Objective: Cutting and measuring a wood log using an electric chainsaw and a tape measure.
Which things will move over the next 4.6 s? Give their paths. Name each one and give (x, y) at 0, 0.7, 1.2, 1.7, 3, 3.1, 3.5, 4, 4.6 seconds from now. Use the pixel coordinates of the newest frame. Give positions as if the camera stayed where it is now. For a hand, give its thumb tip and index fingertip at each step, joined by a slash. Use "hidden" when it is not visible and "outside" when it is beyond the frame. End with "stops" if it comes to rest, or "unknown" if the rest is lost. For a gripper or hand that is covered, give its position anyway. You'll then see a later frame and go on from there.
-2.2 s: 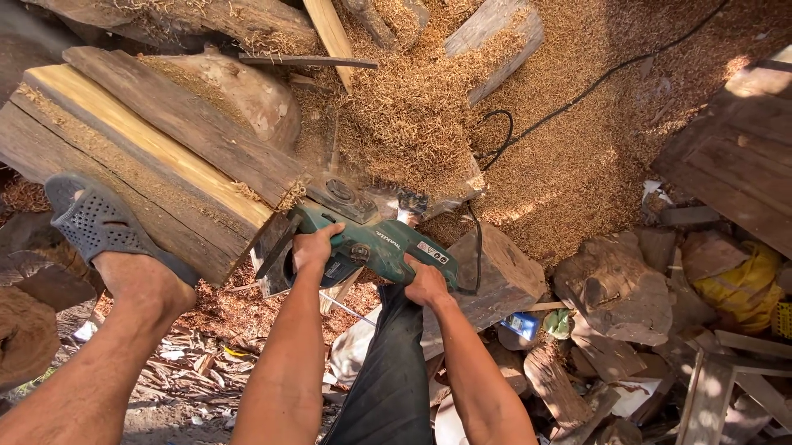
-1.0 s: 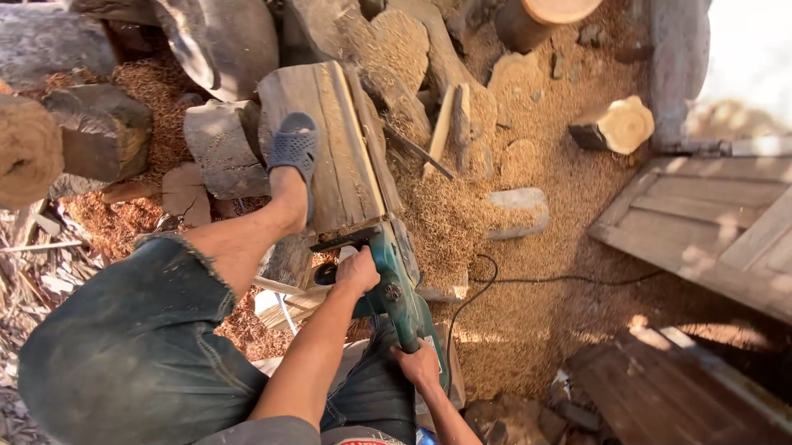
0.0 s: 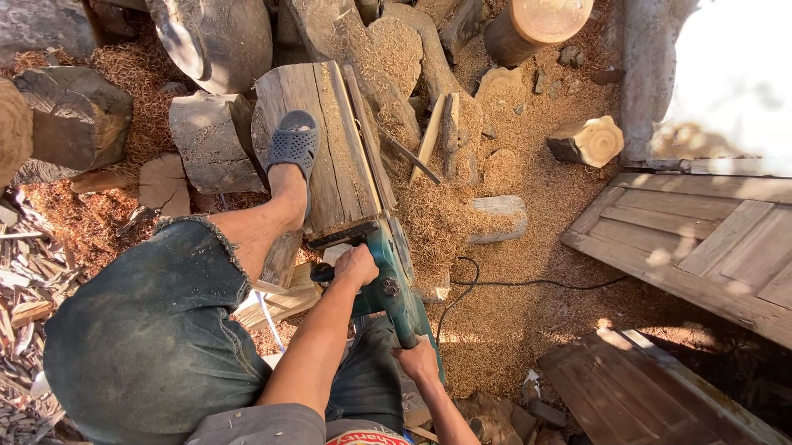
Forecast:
green electric chainsaw: (387, 277) (403, 329) (401, 308) (397, 316) (367, 270) (376, 280) (403, 330) (379, 310) (230, 334)
large wood log: (317, 148) (317, 148) (317, 148) (317, 148) (317, 148) (317, 148) (317, 148) (317, 148) (289, 157)
left hand: (367, 268)/(363, 258) (386, 320)/(380, 314) (382, 297)/(376, 290) (379, 308)/(374, 302) (340, 240)/(333, 236) (351, 252)/(344, 247) (378, 325)/(379, 318) (355, 330)/(351, 326) (212, 352)/(206, 352)
right hand: (392, 350)/(404, 342) (414, 413)/(422, 402) (409, 390)/(421, 379) (405, 407)/(414, 400) (373, 349)/(384, 356) (381, 365)/(392, 367) (415, 416)/(430, 397) (419, 395)/(435, 362) (317, 230)/(349, 186)

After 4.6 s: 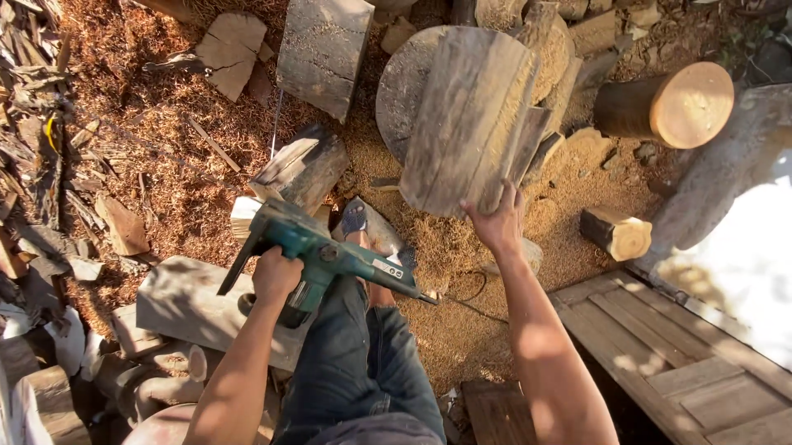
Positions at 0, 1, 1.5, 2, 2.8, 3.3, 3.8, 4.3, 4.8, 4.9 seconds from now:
green electric chainsaw: (316, 251) (296, 63) (282, 57) (305, 100) stops
large wood log: (468, 121) (457, 122) (451, 124) (440, 141) (362, 129) (396, 124) (417, 103) (426, 94) (430, 95) (434, 95)
left hand: (299, 262)/(289, 257) (262, 60)/(264, 50) (251, 53)/(236, 22) (428, 199)/(391, 133) (288, 167)/(297, 129) (311, 126)/(319, 97) (333, 97)/(353, 87) (348, 79)/(357, 69) (352, 92)/(359, 69) (352, 91)/(361, 75)
right hand: (460, 205)/(505, 177) (412, 148)/(482, 100) (403, 154)/(472, 97) (525, 192)/(537, 175) (411, 197)/(454, 160) (433, 182)/(476, 146) (454, 147)/(487, 110) (480, 93)/(501, 57) (483, 158)/(503, 114) (447, 167)/(484, 123)

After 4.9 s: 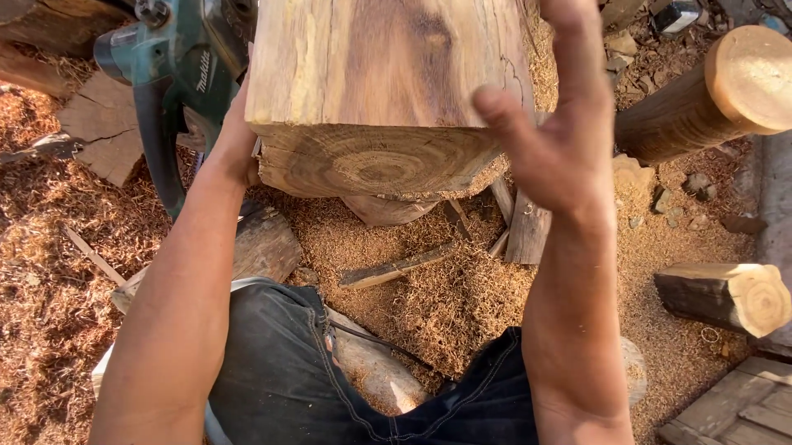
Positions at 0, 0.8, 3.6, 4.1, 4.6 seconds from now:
large wood log: (386, 84) (522, 92) (545, 98) stops
tape measure: (130, 381) (130, 381) hidden (481, 288) (342, 192)
left hand: (256, 61)/(271, 64) (410, 132)/(374, 61) unknown
right hand: (487, 86)/outside (636, 93)/(610, 79) (750, 113)/(782, 38) (709, 157)/(683, 133) (580, 190)/(598, 181)

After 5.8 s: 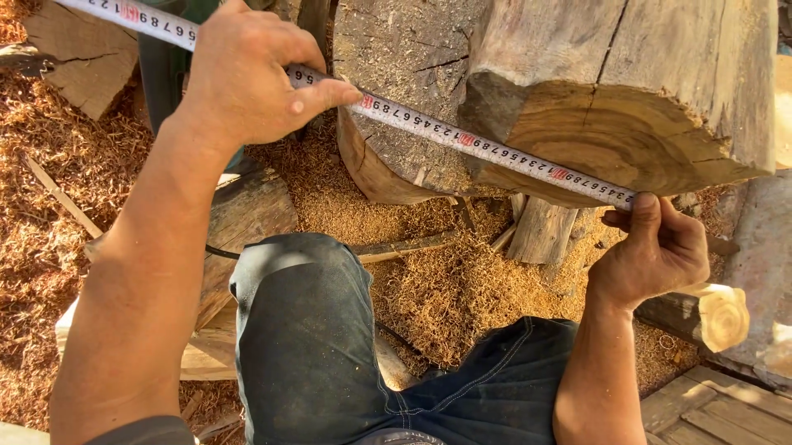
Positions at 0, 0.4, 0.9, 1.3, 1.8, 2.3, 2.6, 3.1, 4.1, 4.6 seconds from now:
large wood log: (619, 87) (619, 87) (619, 87) (581, 102) (585, 65) (532, 55) (454, 79) (500, 35) (583, 95) (508, 85)
tape measure: (371, 108) (369, 127) (392, 90) (408, 63) (427, 33) (365, 69) (305, 59) (330, 16) (473, 32) (385, 96)
left hand: (346, 100)/(309, 82) (334, 116)/(311, 106) unknown
right hand: (654, 192)/(648, 205) (690, 216)/(658, 216) (770, 151)/(726, 111) (742, 73)/(714, 30) (733, 12)/(691, 5) (573, 96)/(628, 111) (538, 154)/(599, 110) (604, 70)/outside (699, 90)/(663, 34) (615, 154)/(645, 95)

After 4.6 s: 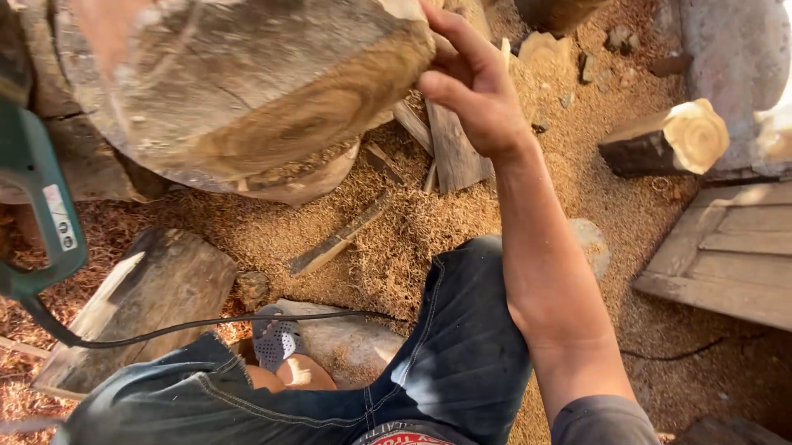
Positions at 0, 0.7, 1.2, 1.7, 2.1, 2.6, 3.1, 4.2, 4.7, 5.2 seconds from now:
large wood log: (254, 80) (234, 83) (305, 100) (334, 81) (334, 78) (303, 72) (263, 72) (332, 71) (276, 74) (293, 75)
tape measure: (199, 138) (210, 191) (196, 184) (177, 195) (208, 181) (209, 168) (242, 166) hidden (241, 168) (210, 178)
right hand: (420, 86)/(420, 14) (401, 89)/(389, 57) (403, 105)/(411, 69) (417, 110)/(431, 72) (424, 105)/(435, 76) (417, 91)/(427, 68) (411, 107)/(413, 93) (394, 110)/(392, 69) (418, 119)/(415, 90) (428, 113)/(430, 98)

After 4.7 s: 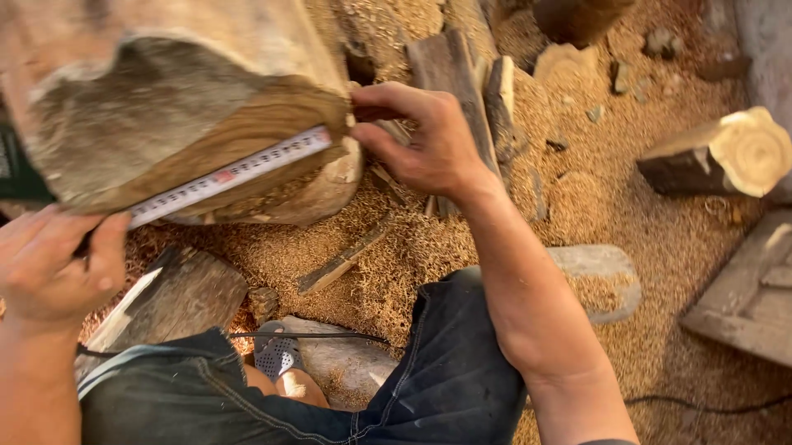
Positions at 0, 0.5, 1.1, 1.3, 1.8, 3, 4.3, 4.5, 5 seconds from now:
green electric chainsaw: (15, 167) (15, 167) (15, 167) (15, 167) (15, 167) outside (224, 309) (260, 394) (309, 338)
large wood log: (179, 99) (192, 99) (150, 82) (150, 82) (150, 82) (100, 9) (277, 55) (283, 58) (310, 12)
tape measure: (198, 189) (14, 221) outside outside outside hidden hidden hidden hidden
left hand: (105, 219)/(98, 222) (141, 191)/(123, 204) (145, 193)/(129, 199) (141, 187)/(126, 194) (121, 216)/(118, 224) (19, 124)/outside (196, 290)/(195, 326) (210, 370)/(214, 408) (222, 347)/(210, 388)
right hand: (358, 130)/(353, 100) (374, 122)/(378, 107) (378, 131)/(387, 114) (374, 130)/(383, 111) (394, 130)/(396, 117) (127, 118)/(106, 3) (258, 137)/(288, 74) (250, 144)/(284, 87) outside/(440, 401)

